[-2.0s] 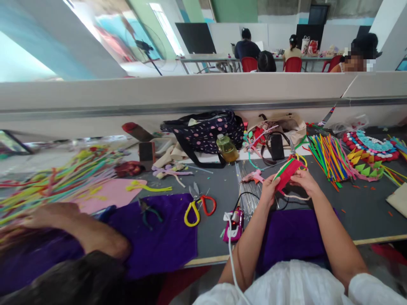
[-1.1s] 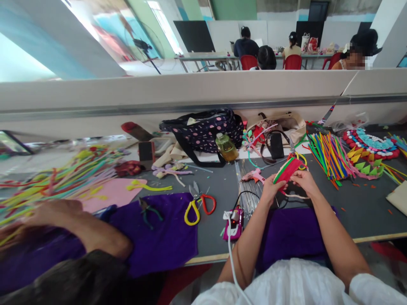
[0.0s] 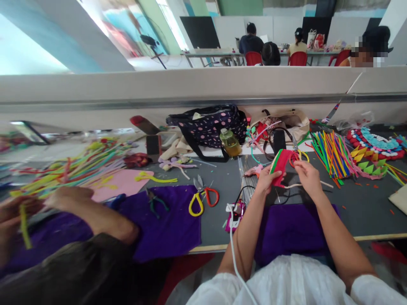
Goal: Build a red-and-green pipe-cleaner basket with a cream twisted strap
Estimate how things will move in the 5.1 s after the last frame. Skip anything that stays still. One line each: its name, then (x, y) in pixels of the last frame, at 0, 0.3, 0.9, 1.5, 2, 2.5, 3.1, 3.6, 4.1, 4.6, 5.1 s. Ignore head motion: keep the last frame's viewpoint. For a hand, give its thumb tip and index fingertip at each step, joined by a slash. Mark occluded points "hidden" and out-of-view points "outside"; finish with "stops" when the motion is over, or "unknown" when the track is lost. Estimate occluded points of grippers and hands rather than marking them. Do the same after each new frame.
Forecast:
red-and-green pipe-cleaner basket with cream strap: (281, 165) (270, 160) (280, 166) (291, 166) (293, 168) (293, 170) (292, 170) (293, 171) stops
left hand: (283, 172)/(280, 167) (276, 165)/(273, 161) (279, 166)/(277, 164) (277, 159)/(278, 160) (282, 163)/(281, 165) (284, 165)/(283, 165) (280, 162)/(292, 164) (282, 163)/(293, 165) (284, 164)/(293, 165) (286, 165)/(294, 166) (287, 166)/(295, 167)
right hand: (297, 168)/(294, 167) (291, 180)/(291, 180) (294, 171)/(293, 171) (306, 163)/(304, 160) (307, 164)/(308, 161) (305, 165)/(307, 163) (304, 165)/(305, 164) (301, 167)/(304, 163) (300, 169)/(303, 163) (298, 170)/(306, 160) (301, 168)/(305, 162)

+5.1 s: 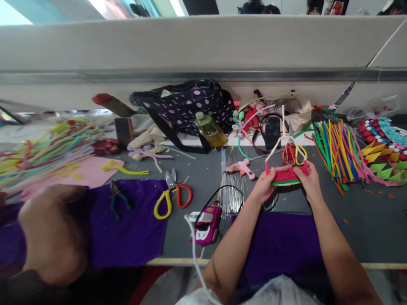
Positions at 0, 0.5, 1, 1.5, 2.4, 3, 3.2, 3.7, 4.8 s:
red-and-green pipe-cleaner basket with cream strap: (287, 175) (289, 178) (283, 173) (274, 167) (265, 163) (275, 166) (275, 164) (271, 165) (275, 166)
left hand: (276, 167)/(287, 168) (275, 167)/(286, 169) (285, 185)/(287, 162) (273, 169)/(272, 155) (265, 174)/(262, 150) (261, 163)/(266, 152) (255, 160)/(263, 152) (271, 172)/(270, 153) (258, 159)/(264, 158)
right hand: (296, 169)/(303, 160) (304, 164)/(302, 167) (306, 163)/(302, 164) (295, 168)/(295, 160) (301, 165)/(301, 172) (290, 170)/(292, 171) (293, 169)/(295, 170) (291, 169)/(293, 171) (294, 168)/(296, 169)

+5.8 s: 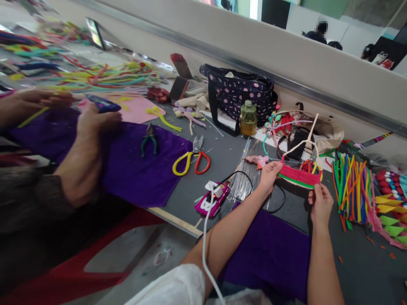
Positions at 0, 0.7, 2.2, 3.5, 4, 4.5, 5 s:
red-and-green pipe-cleaner basket with cream strap: (299, 176) (312, 182) stops
red pipe cleaner: hidden hidden hidden hidden (367, 197) (363, 199) (357, 198)
left hand: (283, 163)/(284, 165) (299, 183)/(299, 172) (285, 168)/(285, 164) (299, 178)/(301, 178) (299, 180)/(299, 180) stops
right hand: (315, 185)/(315, 186) (326, 191)/(326, 193) (372, 209)/(372, 214) unknown

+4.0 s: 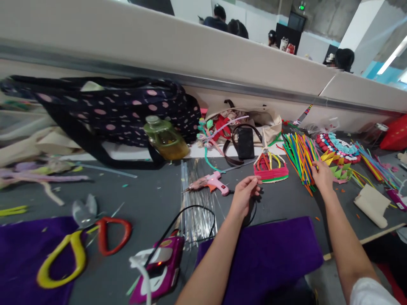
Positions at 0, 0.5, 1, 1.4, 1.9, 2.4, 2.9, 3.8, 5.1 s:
red-and-green pipe-cleaner basket with cream strap: (271, 174) (271, 174) (271, 174) (271, 174) (271, 174) (271, 174) (271, 174) (278, 174) (271, 184)
red pipe cleaner: (316, 161) (314, 163) (310, 165) (314, 161) (334, 171) (318, 149) (291, 155) (303, 172) (328, 180)
left hand: (259, 179)/(260, 179) (260, 180)/(260, 179) (259, 180)/(259, 179) (257, 180)/(258, 179) (256, 180)/(257, 179) (255, 180)/(257, 179) (255, 169)/(258, 167) (270, 159)/(270, 163) (260, 169)/(261, 173)
right hand: (313, 167)/(312, 163) (313, 165)/(311, 165) (307, 166)/(308, 169) (312, 164)/(313, 167) (331, 165)/(331, 160) (337, 152)/(325, 148) (301, 154)/(299, 160) (309, 154)/(305, 156) (348, 155)/(324, 152)

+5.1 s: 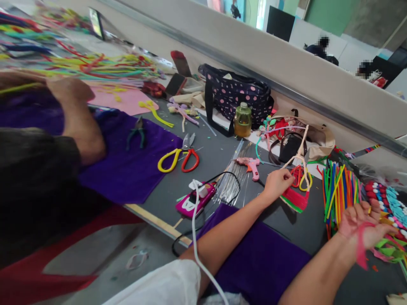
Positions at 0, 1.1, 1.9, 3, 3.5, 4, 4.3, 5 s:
red pipe cleaner: (362, 237) (352, 194) (328, 185) (321, 179) (325, 180) (323, 172) (314, 177) (303, 178)
left hand: (292, 178)/(291, 182) (293, 174)/(293, 176) (294, 182)/(298, 181) (291, 182)/(296, 178) (289, 183)/(296, 180) (294, 180)/(293, 178) (290, 181)/(289, 178) (285, 168)/(283, 168)
right hand: outside/(372, 203) (325, 180)/(324, 180) (312, 184)/(312, 183) (313, 183)/(314, 181) (317, 183)/(318, 182) (314, 184)/(316, 180) (315, 185)/(317, 182) (319, 182)/(325, 181)

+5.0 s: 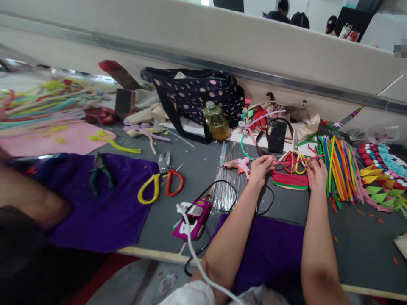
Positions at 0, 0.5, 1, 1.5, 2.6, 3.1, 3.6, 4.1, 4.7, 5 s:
red-and-green pipe-cleaner basket with cream strap: (291, 180) (291, 180) (291, 180) (292, 181) (293, 181) (293, 183) (292, 185) (285, 187) (283, 190) (281, 192)
red pipe cleaner: (296, 161) (291, 169) (293, 172) (292, 171) (293, 169) (294, 168) (293, 166) (286, 174) (285, 167) (284, 164)
left hand: (274, 158)/(274, 158) (266, 153)/(268, 154) (274, 157)/(275, 155) (283, 162)/(281, 164) (292, 168)/(293, 168) (293, 168)/(295, 168) (293, 167)/(294, 167) (272, 160)/(274, 162) (270, 158)/(272, 161) (266, 157)/(268, 160)
right hand: (312, 160)/(318, 157) (310, 165)/(309, 166) (311, 169)/(310, 171) (303, 171)/(300, 169) (296, 172)/(292, 170) (294, 169)/(290, 167) (291, 168)/(288, 168) (300, 167)/(299, 168) (300, 173)/(300, 174) (297, 179)/(296, 180)

